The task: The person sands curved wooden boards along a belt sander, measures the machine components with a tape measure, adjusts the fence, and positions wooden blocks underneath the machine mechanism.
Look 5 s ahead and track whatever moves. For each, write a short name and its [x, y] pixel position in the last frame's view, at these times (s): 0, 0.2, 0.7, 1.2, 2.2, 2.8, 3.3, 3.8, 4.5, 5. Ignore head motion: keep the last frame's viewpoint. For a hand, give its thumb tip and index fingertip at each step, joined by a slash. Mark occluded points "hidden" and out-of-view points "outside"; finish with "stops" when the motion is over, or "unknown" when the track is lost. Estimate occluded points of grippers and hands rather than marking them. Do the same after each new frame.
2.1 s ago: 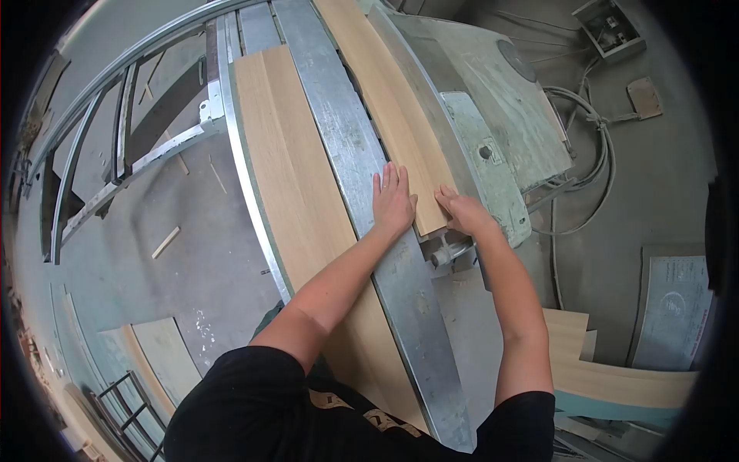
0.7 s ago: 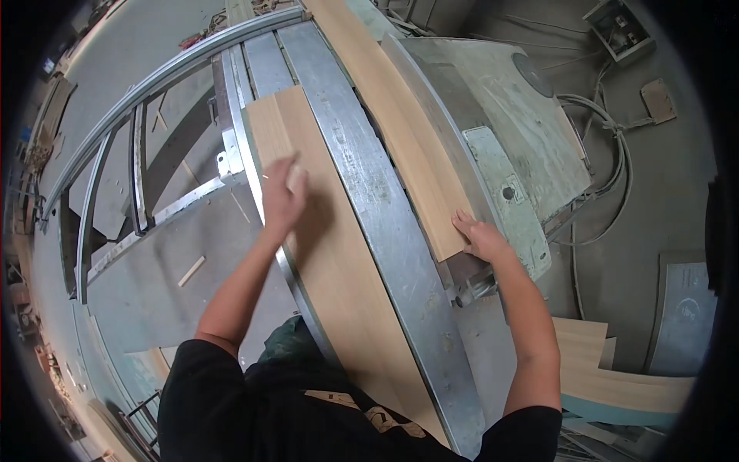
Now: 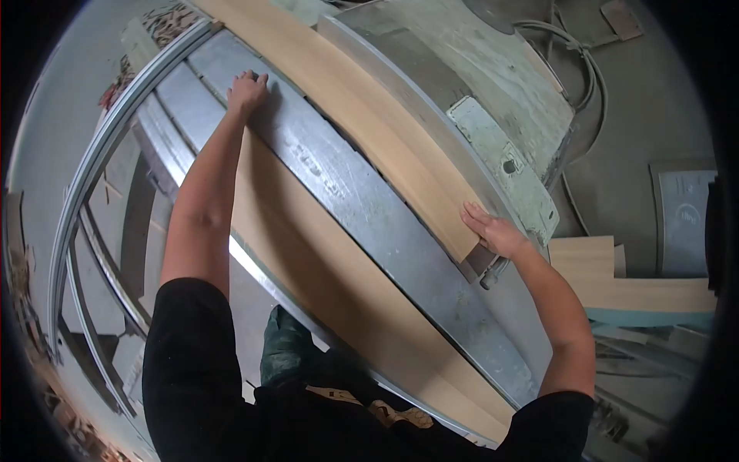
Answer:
long narrow wooden board: [341, 92] [343, 89] [332, 89] [338, 91] [328, 81] [314, 68] [309, 63] [310, 69] [299, 58] [291, 53]
left hand: [265, 76]/[252, 76] [278, 63]/[269, 58] [275, 61]/[261, 51] [266, 54]/[252, 46] [285, 69]/[266, 59] [274, 60]/[257, 50] [267, 53]/[253, 46] [289, 73]/[271, 62] [276, 62]/[259, 51] unknown
right hand: [485, 236]/[463, 213] [485, 234]/[463, 212] [480, 234]/[459, 206] [473, 222]/[450, 195] [461, 207]/[436, 178] [449, 190]/[421, 160] [440, 178]/[413, 152] [438, 175]/[409, 146] [422, 155]/[392, 128] [411, 145]/[379, 116]

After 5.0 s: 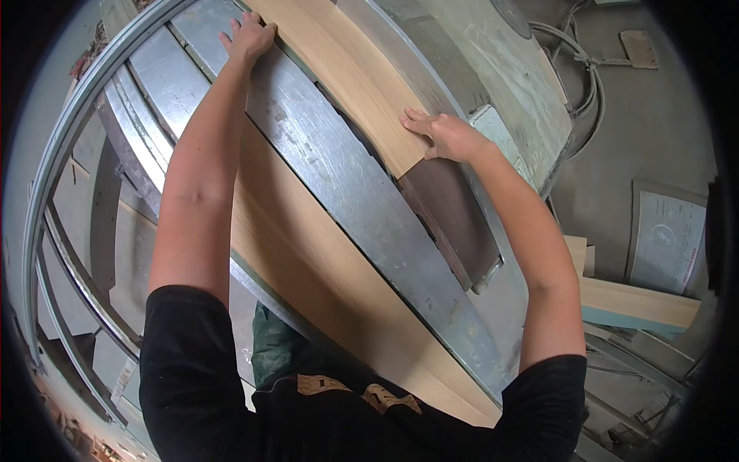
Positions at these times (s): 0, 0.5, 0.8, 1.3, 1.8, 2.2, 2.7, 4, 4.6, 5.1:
long narrow wooden board: [306, 25] [296, 17] [294, 12] outside outside outside outside outside [270, 459] [258, 405]
right hand: [432, 155]/[403, 117] [427, 141]/[396, 107] [422, 136]/[390, 101] [407, 117]/[375, 82] [362, 62]/[331, 28] [327, 6]/outside outside outside/[350, 460] [332, 458]/[319, 443] [277, 326]/[267, 318]

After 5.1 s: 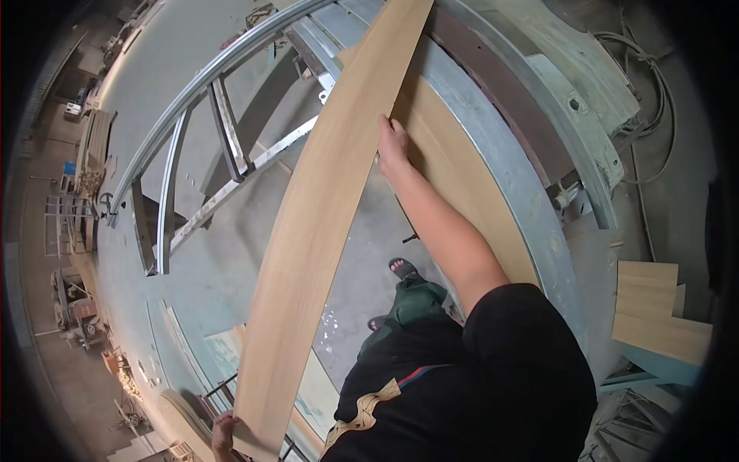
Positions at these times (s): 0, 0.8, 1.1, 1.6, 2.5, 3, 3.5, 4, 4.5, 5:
long narrow wooden board: [329, 185] [347, 199] [362, 247] [359, 335] [352, 413] [352, 432] [366, 441] [334, 448] [312, 435] [312, 435]
left hand: [234, 420]/[239, 416] [259, 367]/[256, 376] [265, 416]/[251, 429] outside outside outside outside outside outside outside
right hand: [380, 112]/[373, 118] [379, 141]/[367, 145] [373, 112]/[349, 117] [292, 262]/[285, 272] outside outside/[293, 460] [304, 453]/[309, 448] outside outside outside

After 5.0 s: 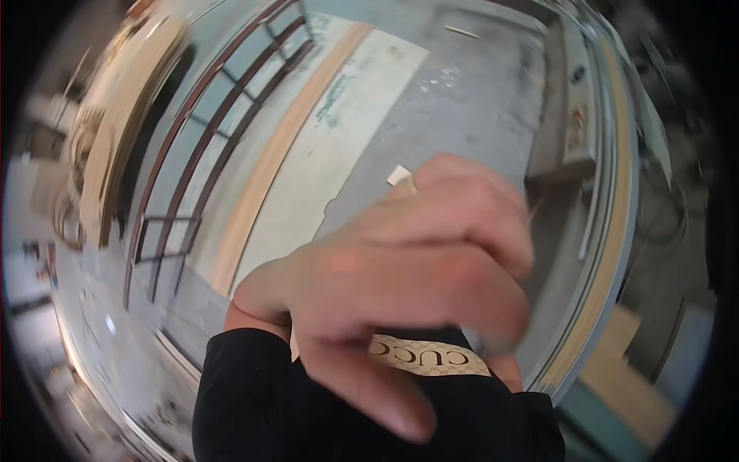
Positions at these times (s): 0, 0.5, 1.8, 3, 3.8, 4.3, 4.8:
left hand: [451, 396]/[495, 304] outside/[569, 460] outside [570, 440]/[568, 435] [584, 347]/[578, 348] [612, 284]/[607, 286] [650, 211]/[647, 211]
right hand: [480, 294]/[476, 297] [424, 366]/[421, 365] outside [522, 448]/[520, 446] [590, 368]/[588, 370] [639, 298]/[636, 299] [637, 286]/[636, 285]

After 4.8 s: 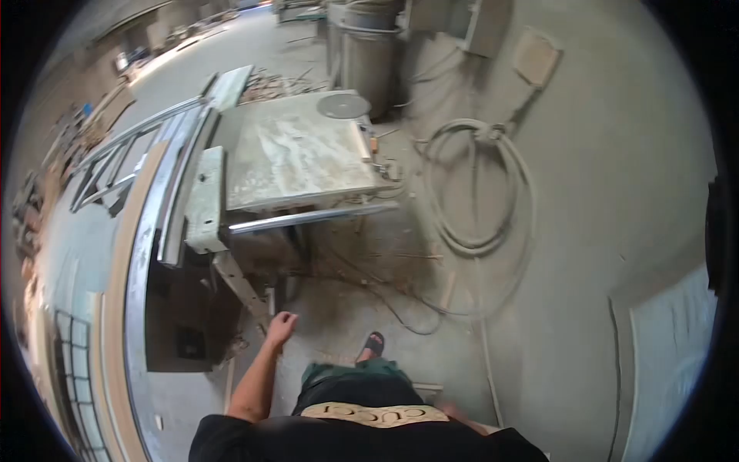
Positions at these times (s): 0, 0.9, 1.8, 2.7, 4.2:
left hand: [295, 315]/[294, 318] [304, 264]/[306, 271] [403, 266]/[407, 272] [423, 278]/[428, 285] [338, 459]/[346, 457]
right hand: [436, 406]/[435, 402] [440, 57]/[445, 55] [459, 5]/[467, 3] [390, 64]/[383, 58] [180, 268]/[178, 261]

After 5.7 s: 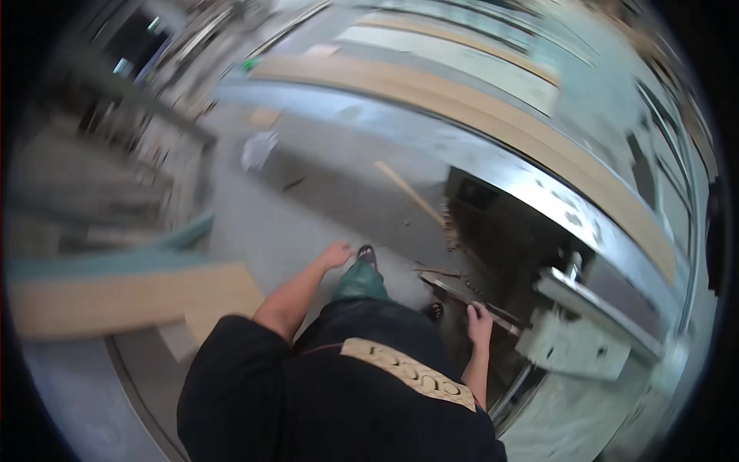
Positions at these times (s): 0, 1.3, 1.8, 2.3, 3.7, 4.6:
green tape measure: [248, 66] [248, 66] [248, 66] [252, 66] [240, 139] [236, 105]
left hand: [354, 250]/[348, 247] [221, 192]/[225, 198] [226, 79]/[226, 80] [253, 68]/[254, 60] [269, 65]/[274, 63] [294, 55]/[297, 54]
right hand: [469, 306]/[473, 301] [230, 114]/[233, 113] [226, 83]/[229, 84] [244, 61]/[251, 62] [238, 131]/[243, 135] [241, 119]/[242, 125]

